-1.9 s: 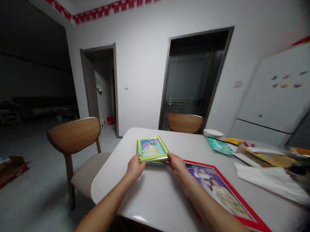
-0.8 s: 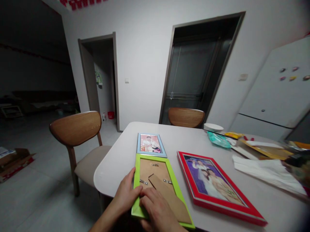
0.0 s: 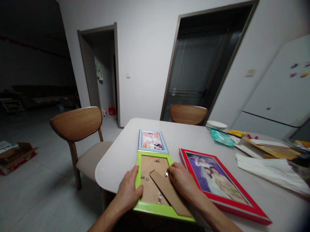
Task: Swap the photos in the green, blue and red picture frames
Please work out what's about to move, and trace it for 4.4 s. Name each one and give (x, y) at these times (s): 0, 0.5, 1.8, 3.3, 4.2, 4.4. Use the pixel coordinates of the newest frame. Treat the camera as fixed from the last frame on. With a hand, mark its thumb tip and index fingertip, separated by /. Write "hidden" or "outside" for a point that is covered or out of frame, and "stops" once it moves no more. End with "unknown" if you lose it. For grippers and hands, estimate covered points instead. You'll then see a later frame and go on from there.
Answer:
green picture frame: (158, 182) (158, 181) (158, 180) (164, 185) (166, 181) (171, 180)
brown backing board of green frame: (158, 182) (156, 176) (160, 184) (144, 185) (114, 175) (114, 175)
left hand: (140, 186)/(138, 166) (140, 185)/(139, 166) (140, 184)/(139, 166) (133, 171)/(133, 172) (143, 195)/(142, 173) (162, 209)/(152, 177)
right hand: (171, 172)/(168, 176) (144, 176)/(144, 180) (158, 194)/(156, 196) (168, 182)/(163, 180) (179, 167)/(175, 155) (180, 162)/(179, 150)

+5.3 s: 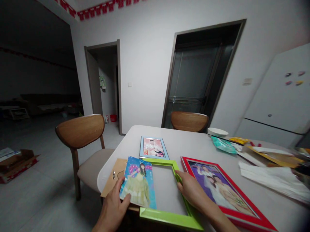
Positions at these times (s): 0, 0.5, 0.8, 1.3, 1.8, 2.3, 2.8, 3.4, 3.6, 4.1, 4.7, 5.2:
brown backing board of green frame: (118, 179) (118, 179) (118, 179) (118, 179) (118, 179) (118, 179) (118, 179) (118, 179) (118, 179) (118, 179) (120, 177) (152, 187)
photo of woman in green dress with beige insert: (139, 182) (141, 184) (140, 184) (144, 181) (147, 161) (157, 177) (169, 188) (165, 187) (165, 186) (163, 186) (163, 186) hidden
left hand: (127, 193)/(126, 177) (127, 193)/(126, 178) (130, 195)/(128, 179) (131, 194)/(128, 174) (140, 176)/(141, 166) (151, 180)/(151, 174) (155, 210)/(154, 188) (158, 214)/(159, 195) (158, 214)/(161, 197) (155, 205)/(160, 193) (114, 199)/(118, 183) (155, 218)/(155, 196)
right hand: (181, 183)/(175, 172) (168, 185)/(164, 175) (155, 183)/(155, 169) (154, 176)/(150, 169) (154, 172)/(151, 169) (169, 170)/(166, 164) (176, 174)/(168, 166) (172, 172)/(166, 165) (169, 172)/(167, 168) (167, 174)/(168, 170) (127, 198)/(124, 187) (177, 206)/(169, 193)

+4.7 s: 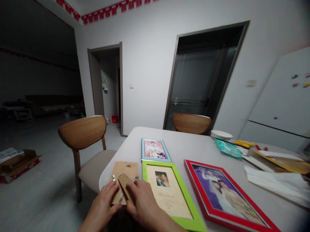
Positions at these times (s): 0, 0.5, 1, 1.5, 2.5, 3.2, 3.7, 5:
green picture frame: (168, 192) (168, 192) (168, 192) (164, 191) (163, 189) (161, 190) (158, 191) (165, 191)
brown backing board of green frame: (124, 182) (159, 193) (163, 188) (164, 189) (164, 184) (158, 188) (154, 188) (167, 191)
left hand: (116, 203)/(120, 186) (159, 224)/(158, 200) (165, 226)/(161, 202) (160, 231)/(157, 211) (157, 224)/(154, 213) (157, 229)/(154, 207) (157, 230)/(154, 205) (157, 224)/(155, 212)
right hand: (129, 202)/(127, 190) (182, 212)/(173, 198) (175, 206)/(169, 197) (174, 185)/(172, 187) (150, 187)/(148, 187) (163, 169)/(162, 173) (155, 166)/(153, 167) (170, 216)/(166, 218)

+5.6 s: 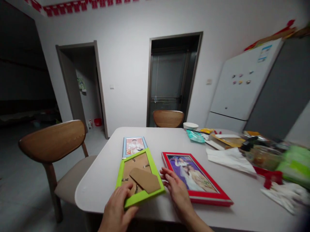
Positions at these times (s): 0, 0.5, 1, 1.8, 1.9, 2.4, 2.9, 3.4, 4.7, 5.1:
green picture frame: (139, 175) (172, 168) (192, 173) (190, 174) (188, 170) (185, 164) stops
brown backing board of green frame: (139, 175) (151, 178) hidden hidden hidden hidden hidden hidden hidden hidden
photo of woman in green dress with beige insert: hidden (175, 167) (192, 172) (190, 172) (188, 169) (184, 163) stops
light blue picture frame: (135, 146) (135, 146) (135, 146) (136, 165) (135, 171) (138, 179) (135, 176) (139, 181) stops
brown backing board of blue frame: hidden hidden hidden hidden hidden hidden (134, 175) (138, 179) (139, 181) (139, 178)
pink photo with beige insert: (135, 146) (135, 146) (135, 146) (136, 164) (135, 169) (138, 175) hidden hidden hidden hidden
left hand: (133, 206)/(133, 201) (173, 199)/(156, 163) (184, 196)/(179, 185) (141, 190)/(137, 176) (144, 205)/(139, 184) (144, 202)/(147, 191) (126, 194)/(118, 180) (128, 211)/(128, 197) (132, 208)/(134, 193) (130, 213)/(131, 202)
right hand: (164, 174)/(160, 170) (181, 165)/(174, 159) (203, 165)/(199, 162) (168, 186)/(165, 174) (171, 185)/(168, 175) (165, 176)/(163, 168) (143, 188)/(141, 178) (146, 194)/(141, 186) (149, 183)/(145, 175) (137, 196)/(135, 200)

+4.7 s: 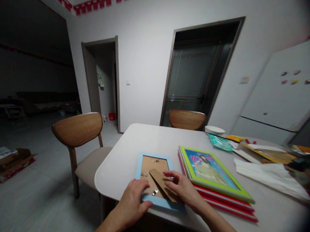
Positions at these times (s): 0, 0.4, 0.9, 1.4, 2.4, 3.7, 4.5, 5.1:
light blue picture frame: (157, 180) (155, 177) (155, 178) (155, 179) (157, 181) (159, 178) (169, 177) (165, 180)
brown backing board of blue frame: (157, 178) (156, 175) (156, 173) (158, 175) (158, 179) (121, 169) (120, 170) (117, 168)
pink photo with beige insert: hidden hidden hidden hidden hidden (159, 176) (167, 175) (143, 167)
left hand: (149, 202)/(151, 188) (145, 206)/(147, 196) (145, 205)/(148, 193) (147, 207)/(148, 193) (147, 208)/(148, 195) (111, 171)/(111, 168) (133, 185)/(136, 183) (132, 174)/(130, 162)
right hand: (166, 182)/(162, 174) (154, 192)/(150, 195) (149, 181)/(146, 181) (145, 170)/(144, 173) (170, 171)/(166, 175) (172, 179)/(172, 169) (184, 172)/(183, 158) (181, 179)/(177, 164)

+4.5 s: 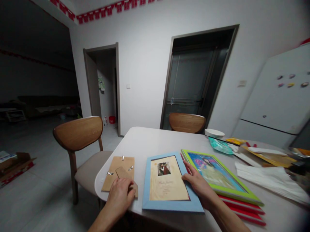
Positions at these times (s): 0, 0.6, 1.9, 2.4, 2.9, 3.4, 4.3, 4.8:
light blue picture frame: (169, 181) (165, 184) (161, 189) stops
pink photo with beige insert: (168, 179) (143, 171) (142, 172) (150, 170) (172, 184) (165, 181) (165, 186) (169, 184)
left hand: (133, 190)/(136, 187) (132, 178)/(130, 167) (131, 187)/(138, 177) (147, 182)/(150, 179) (145, 202)/(147, 182) (143, 200)/(151, 182) (148, 199)/(152, 187) (149, 200)/(153, 189)
right hand: (185, 176)/(183, 162) (181, 184)/(177, 168) (177, 190)/(176, 182) (166, 171)/(166, 164) (180, 168)/(176, 159) (175, 167)/(172, 161) (176, 174)/(171, 169) (180, 174)/(173, 171)

